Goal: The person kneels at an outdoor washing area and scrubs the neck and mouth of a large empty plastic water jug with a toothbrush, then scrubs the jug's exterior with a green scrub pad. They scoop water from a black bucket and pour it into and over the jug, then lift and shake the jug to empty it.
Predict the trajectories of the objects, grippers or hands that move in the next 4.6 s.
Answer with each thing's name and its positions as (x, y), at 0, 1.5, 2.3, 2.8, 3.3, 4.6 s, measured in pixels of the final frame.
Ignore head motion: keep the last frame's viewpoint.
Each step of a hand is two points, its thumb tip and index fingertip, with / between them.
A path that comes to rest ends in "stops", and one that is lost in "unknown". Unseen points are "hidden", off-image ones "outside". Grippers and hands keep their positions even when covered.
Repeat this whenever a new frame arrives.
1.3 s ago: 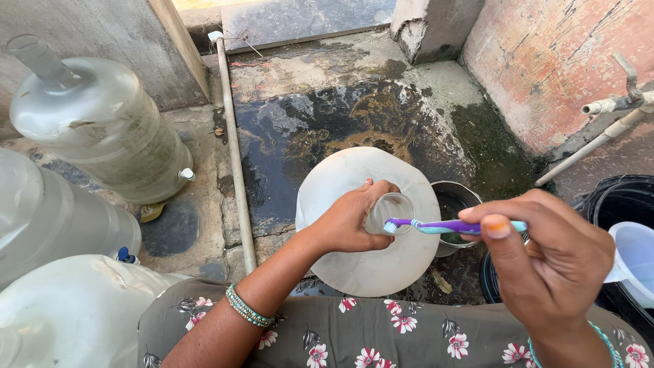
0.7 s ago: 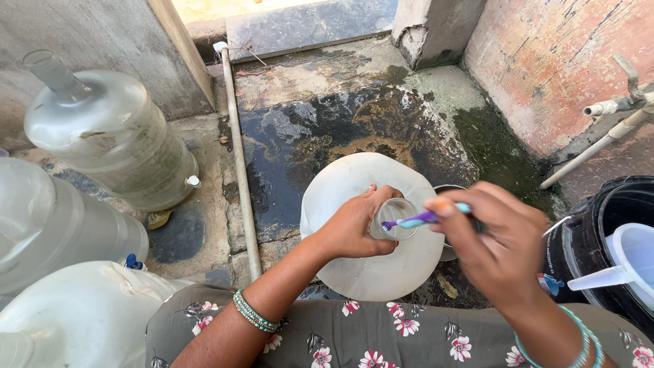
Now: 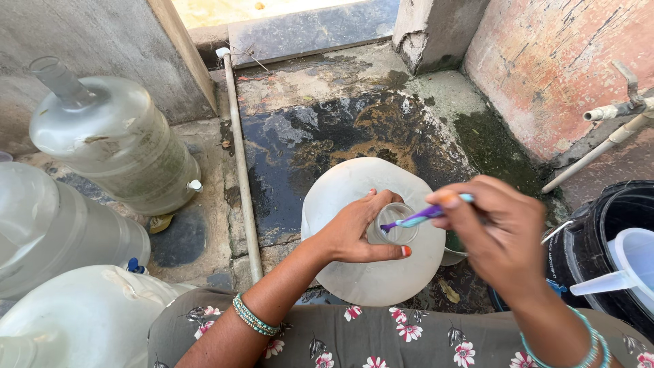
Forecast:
purple and teal toothbrush: (424, 214) (428, 202) (475, 191) (425, 190) (436, 194) (431, 177)
large clear plastic water jug: (374, 231) (395, 216) (399, 224) (407, 218) (411, 209) (406, 188)
left hand: (402, 255)/(399, 209) (419, 230)/(414, 177) (414, 250)/(425, 197) (423, 238)/(435, 183) (427, 229)/(436, 178) (424, 210)/(443, 153)
right hand: (446, 193)/(431, 191) (437, 184)/(429, 188) (514, 143)/(486, 156) (445, 173)/(431, 179) (447, 167)/(437, 179) (436, 152)/(434, 161)

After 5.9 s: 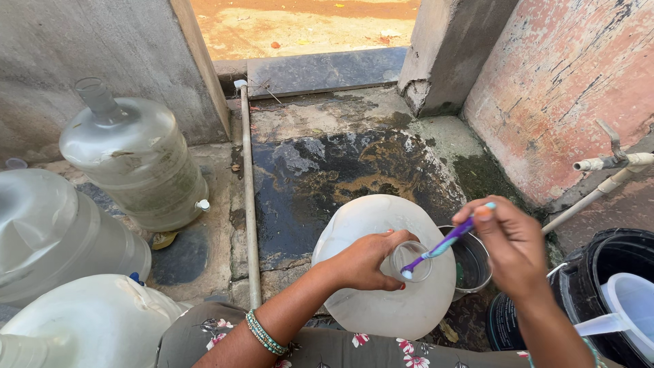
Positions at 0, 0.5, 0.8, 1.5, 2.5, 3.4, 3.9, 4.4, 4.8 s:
purple and teal toothbrush: (445, 243) (401, 263) (458, 264) (408, 291) (435, 334) (416, 304) (406, 310) (458, 335) (478, 328)
large clear plastic water jug: (383, 267) (378, 267) (380, 271) (378, 289) (385, 315) (394, 303) (382, 309) (385, 319) (382, 319)
left hand: (401, 290)/(417, 243) (396, 291)/(409, 245) (396, 295)/(415, 249) (395, 316)/(406, 271) (394, 342)/(411, 298) (420, 338)/(426, 283) (402, 342)/(426, 275) (421, 356)/(437, 315) (424, 361)/(438, 318)
right hand: (479, 209)/(457, 220) (409, 235)/(406, 244) (489, 242)/(469, 246) (424, 272)/(418, 277) (460, 333)/(445, 327) (421, 286)/(415, 288) (420, 294)/(411, 287) (501, 319)/(482, 309) (538, 306)/(514, 300)

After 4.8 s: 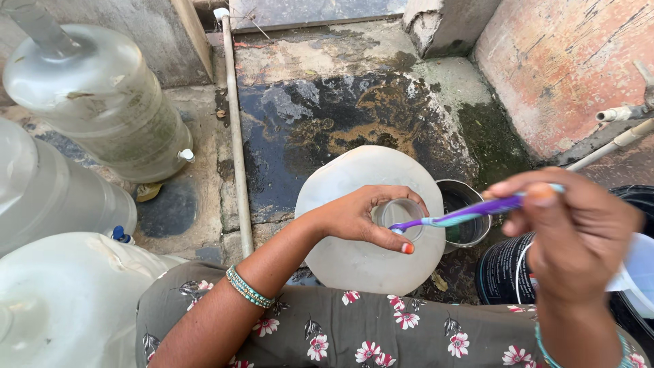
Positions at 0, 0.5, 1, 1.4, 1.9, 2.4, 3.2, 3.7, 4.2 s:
purple and teal toothbrush: (465, 214) (463, 219) (495, 230) (457, 233) (459, 235) (470, 227) (498, 233) (491, 222) (469, 194)
large clear plastic water jug: (370, 220) (371, 221) (376, 225) (372, 225) (377, 225) (375, 225) (383, 226) (381, 223) (358, 204)
left hand: (408, 253)/(424, 218) (406, 251)/(421, 220) (400, 253)/(415, 223) (394, 252)/(404, 221) (394, 251)/(410, 222) (393, 251)/(403, 225) (404, 258)/(416, 232) (399, 253)/(412, 227) (373, 204)/(382, 185)
right hand: (529, 185)/(504, 185) (523, 188)/(495, 188) (465, 197)/(443, 208) (410, 201)/(403, 208) (402, 208)/(404, 217) (416, 227)/(414, 228) (472, 241)/(464, 244) (455, 225)/(443, 222) (463, 166)/(461, 173)

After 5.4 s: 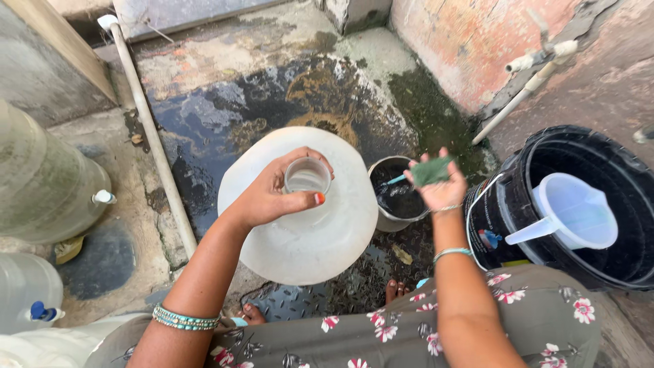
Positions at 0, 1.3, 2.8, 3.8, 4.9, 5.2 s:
large clear plastic water jug: (297, 205) (276, 206) (228, 219) (239, 205) (249, 202) (235, 206)
green scrub pad: (430, 171) (364, 158) (289, 192) (277, 224) (234, 226) (297, 193)
left hand: (316, 199)/(326, 176) (285, 168)/(279, 145) (180, 164)/(186, 159) (177, 141)/(179, 141) (217, 138)/(204, 140) (185, 147)/(179, 145)
right hand: (453, 156)/(442, 145) (362, 140)/(366, 141) (302, 181)/(293, 150) (283, 272)/(290, 204) (234, 267)/(219, 237) (298, 229)/(305, 183)

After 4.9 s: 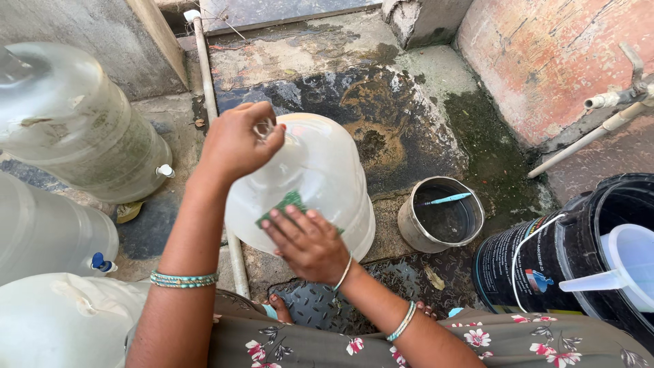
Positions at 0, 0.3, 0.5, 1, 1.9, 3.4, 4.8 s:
large clear plastic water jug: (300, 190) (287, 193) (279, 193) (261, 194) (292, 201) (297, 193) (290, 196)
green scrub pad: (286, 210) (348, 189) (345, 187) (348, 189) hidden (477, 204) (371, 201)
left hand: (283, 128)/(272, 128) (255, 132)/(249, 130) (232, 139)/(226, 140) (193, 141)/(200, 140) (222, 133)/(215, 140) (214, 127)/(208, 130) (200, 144)/(197, 146)
right hand: (277, 247)/(270, 218) (339, 225)/(352, 183) (350, 208)/(350, 171) (355, 195)/(351, 177) (405, 193)/(397, 200) (497, 177)/(489, 176) (370, 200)/(389, 184)

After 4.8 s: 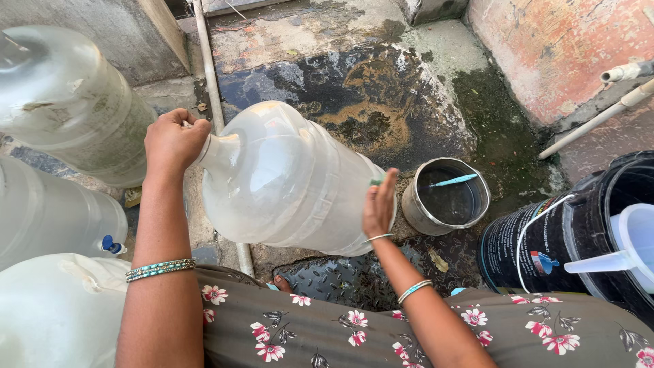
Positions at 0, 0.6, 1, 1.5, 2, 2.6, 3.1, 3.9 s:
green scrub pad: (376, 184) (381, 178) (417, 167) (434, 150) (466, 155) (405, 165) (311, 153) (387, 178)
left hand: (201, 127)/(199, 130) (200, 125)/(196, 130) (196, 124)/(191, 134) (198, 118)/(195, 128) (201, 119)/(200, 126) (198, 119)/(193, 127) (208, 122)/(201, 124) (194, 117)/(184, 125)
right hand: (376, 183)/(395, 167) (378, 176)/(374, 167) (440, 157)/(436, 151) (443, 164)/(449, 141) (503, 161)/(488, 142) (412, 155)/(399, 160) (325, 176)/(322, 141) (387, 181)/(389, 177)

